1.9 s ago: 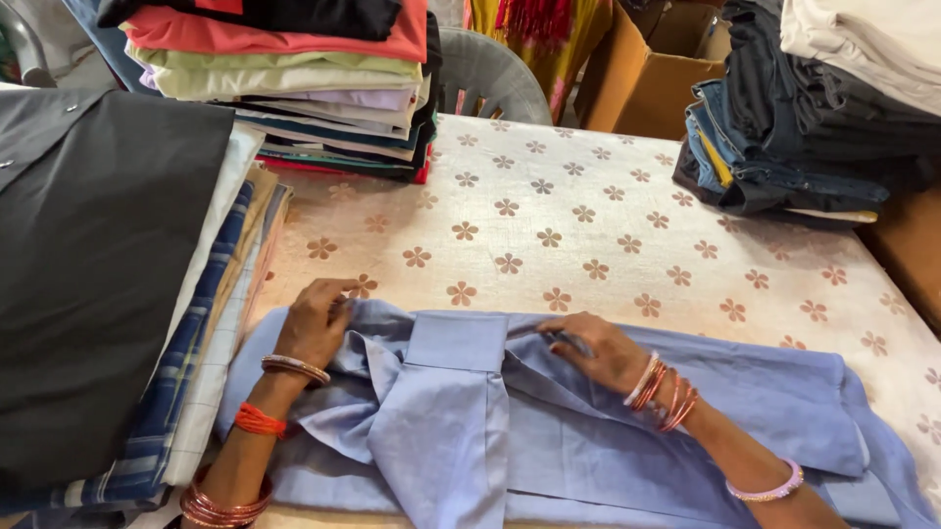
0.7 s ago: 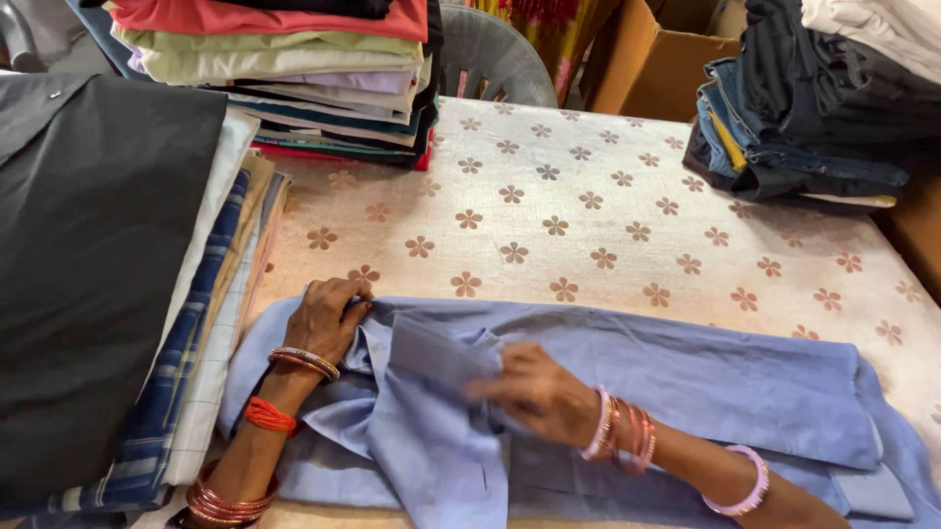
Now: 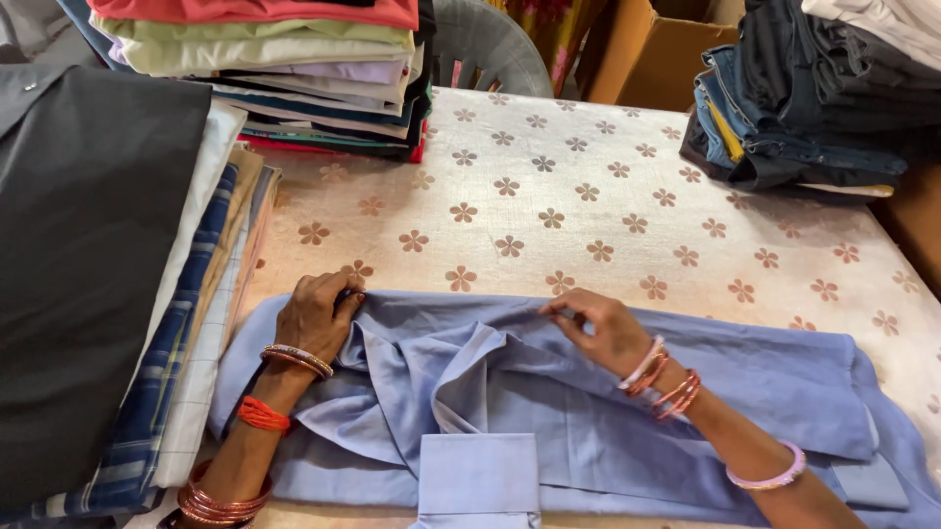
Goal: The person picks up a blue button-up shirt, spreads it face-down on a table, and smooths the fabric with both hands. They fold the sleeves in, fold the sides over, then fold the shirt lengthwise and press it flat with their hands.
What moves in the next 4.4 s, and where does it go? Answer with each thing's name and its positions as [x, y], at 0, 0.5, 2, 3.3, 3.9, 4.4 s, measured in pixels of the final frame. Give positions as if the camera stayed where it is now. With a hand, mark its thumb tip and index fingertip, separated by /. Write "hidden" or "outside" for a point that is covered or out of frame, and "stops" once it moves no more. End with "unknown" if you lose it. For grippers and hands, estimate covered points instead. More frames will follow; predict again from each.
right hand: [554, 328]/[544, 316] [506, 378]/[495, 325] [504, 379]/[483, 364] [535, 342]/[526, 337] [506, 386]/[494, 374] [500, 406]/[484, 369]

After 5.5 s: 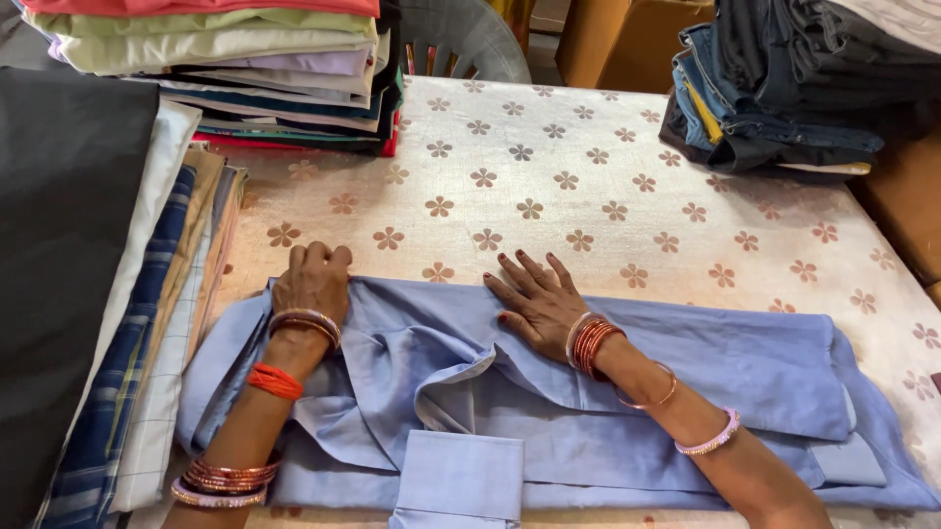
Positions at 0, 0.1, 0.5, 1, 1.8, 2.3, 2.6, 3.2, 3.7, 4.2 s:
left hand: [347, 274]/[343, 265] [348, 280]/[355, 265] [404, 331]/[390, 283] [356, 311]/[347, 261] [401, 360]/[428, 305] [399, 352]/[424, 305] [400, 347]/[432, 301] [400, 346]/[430, 301] stops
right hand: [499, 319]/[486, 276] [497, 322]/[486, 275] [500, 349]/[466, 313] [499, 346]/[465, 312] [557, 288]/[556, 248] [565, 372]/[554, 318] [647, 317]/[650, 272] [711, 281]/[723, 249] [678, 319]/[678, 281] [698, 307]/[702, 270]

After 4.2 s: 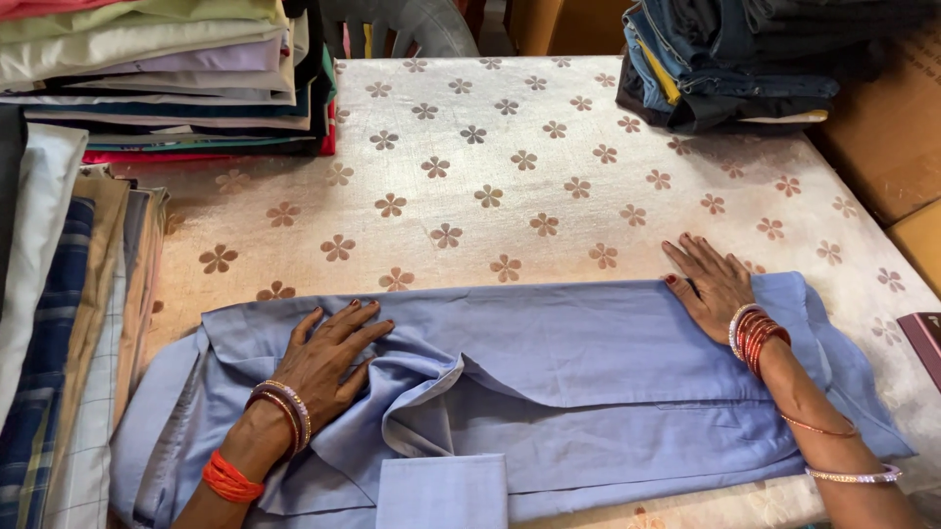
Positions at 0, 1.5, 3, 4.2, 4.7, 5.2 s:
light blue button-up shirt: [500, 397] [500, 401] [517, 390] [522, 394] [529, 404] [538, 410]
left hand: [365, 367]/[390, 320] [327, 329]/[311, 273] [331, 347]/[292, 289] [327, 363]/[322, 329] [349, 398]/[349, 371] [358, 410]/[362, 379]
right hand: [666, 283]/[665, 244] [722, 251]/[730, 220] [550, 365]/[530, 323] unknown

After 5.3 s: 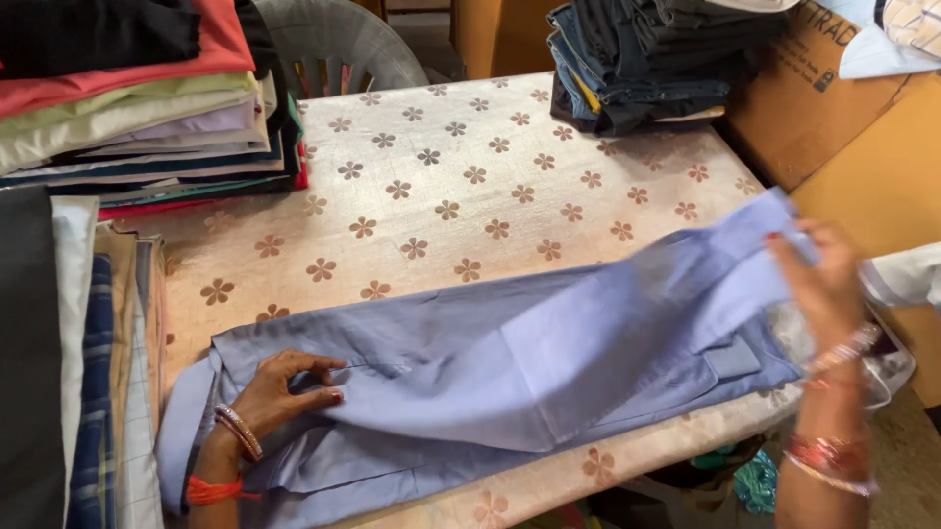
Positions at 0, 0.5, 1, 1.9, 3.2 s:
light blue button-up shirt: [493, 375] [479, 373] [482, 372] [469, 356] [469, 367]
left hand: [337, 395]/[338, 368] [312, 360]/[317, 342] [304, 363]/[298, 334] [398, 381]/[378, 318] [330, 365]/[290, 324]
right hand: [775, 244]/[788, 235] [686, 269]/[706, 256] [706, 269]/[707, 260] [620, 295]/[632, 257] [674, 291]/[703, 288]

